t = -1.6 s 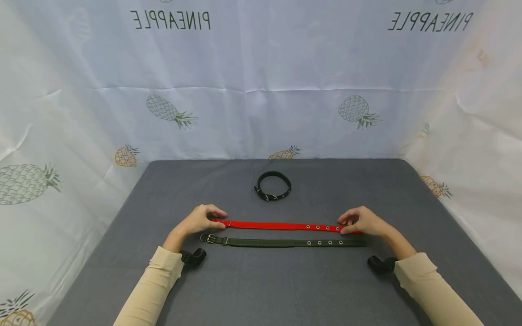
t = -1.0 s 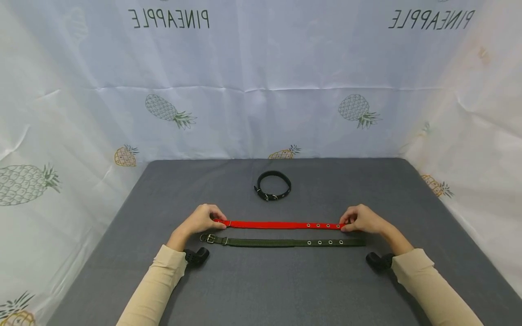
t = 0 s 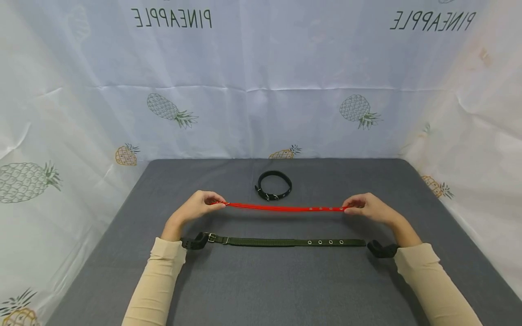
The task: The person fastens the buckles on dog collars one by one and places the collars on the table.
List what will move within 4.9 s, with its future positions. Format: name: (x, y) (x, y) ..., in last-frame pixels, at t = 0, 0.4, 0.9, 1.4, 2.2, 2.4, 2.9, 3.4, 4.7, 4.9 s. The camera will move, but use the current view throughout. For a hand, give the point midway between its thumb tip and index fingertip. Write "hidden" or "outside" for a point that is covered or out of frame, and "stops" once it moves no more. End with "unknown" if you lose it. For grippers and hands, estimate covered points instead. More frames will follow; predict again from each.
red dog collar: (283, 209) (284, 200) (284, 190) (286, 189) (286, 203) (286, 207) (287, 209) (290, 216) (287, 214) (286, 212)
left hand: (223, 208) (221, 198) (219, 189) (224, 184) (239, 181) (245, 181) (258, 180) (267, 188) (271, 192) (271, 194)
right hand: (347, 213) (350, 202) (351, 194) (350, 185) (325, 181) (317, 181) (303, 183) (299, 185) (291, 186) (291, 186)

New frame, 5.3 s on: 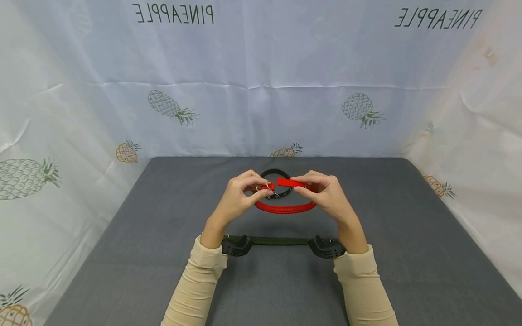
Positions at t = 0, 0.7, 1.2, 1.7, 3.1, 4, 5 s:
red dog collar: (285, 210) (284, 210) (284, 211) (284, 213) (278, 222) (279, 219) (278, 217)
left hand: (271, 193) (273, 195) (274, 197) (275, 199) (271, 211) (274, 186) (270, 185)
right hand: (293, 188) (292, 192) (290, 194) (289, 196) (276, 204) (278, 188) (276, 190)

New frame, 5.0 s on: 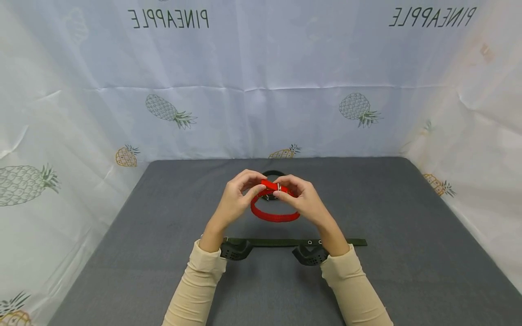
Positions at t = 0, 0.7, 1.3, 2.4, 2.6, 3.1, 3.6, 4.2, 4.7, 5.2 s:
left hand: (267, 186) (254, 175) (257, 177) (272, 189) (273, 189) (271, 191) (271, 190) (275, 191) stops
right hand: (274, 191) (279, 187) (280, 186) (277, 186) (278, 186) (275, 186) (274, 187) (280, 182) (285, 180) (287, 181)

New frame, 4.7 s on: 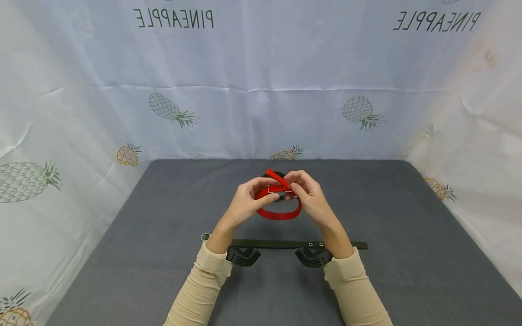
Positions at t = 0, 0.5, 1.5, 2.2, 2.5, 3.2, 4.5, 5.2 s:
left hand: (278, 191) (278, 190) (281, 197) (281, 198) (281, 198) (280, 194) (269, 185) (268, 186)
right hand: (288, 182) (289, 182) (286, 187) (287, 194) (287, 195) (287, 192) (292, 194) (293, 191)

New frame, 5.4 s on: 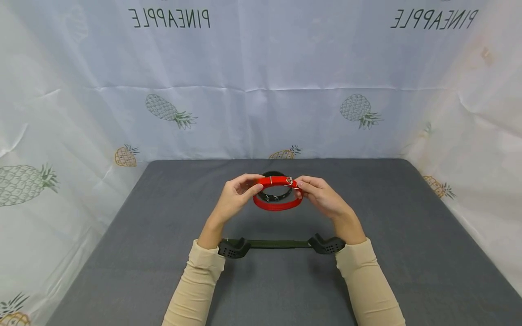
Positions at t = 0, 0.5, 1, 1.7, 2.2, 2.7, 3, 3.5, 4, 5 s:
red dog collar: (276, 207) (295, 195) (308, 184) (309, 179) (311, 176) (311, 180) (312, 182) stops
left hand: (263, 184) (259, 184) (261, 185) (259, 184) (259, 185) (259, 184) (259, 185) (259, 185) (262, 185) (234, 211)
right hand: (296, 188) (313, 181) (322, 179) (323, 181) (323, 181) (319, 189) (318, 195) (317, 197) (319, 195) (342, 217)

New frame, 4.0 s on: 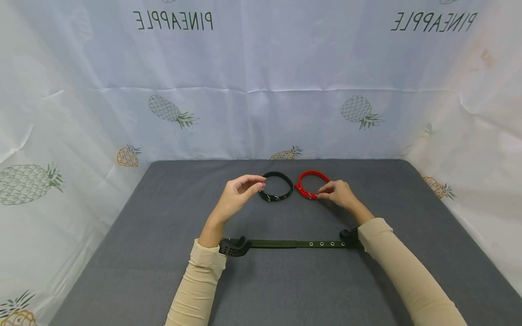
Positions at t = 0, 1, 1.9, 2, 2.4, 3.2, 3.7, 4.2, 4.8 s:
olive green dog collar: (284, 244) (284, 244) (284, 244) (285, 244) (284, 241) (279, 218) (279, 204) (282, 190) (285, 200)
left hand: (263, 185) (236, 211) (225, 243) (224, 244) (221, 245) (216, 218) (218, 203) (219, 191) (232, 184)
right hand: (320, 196) (343, 217) (356, 247) (356, 247) (356, 244) (350, 224) (356, 209) (359, 196) (343, 186)

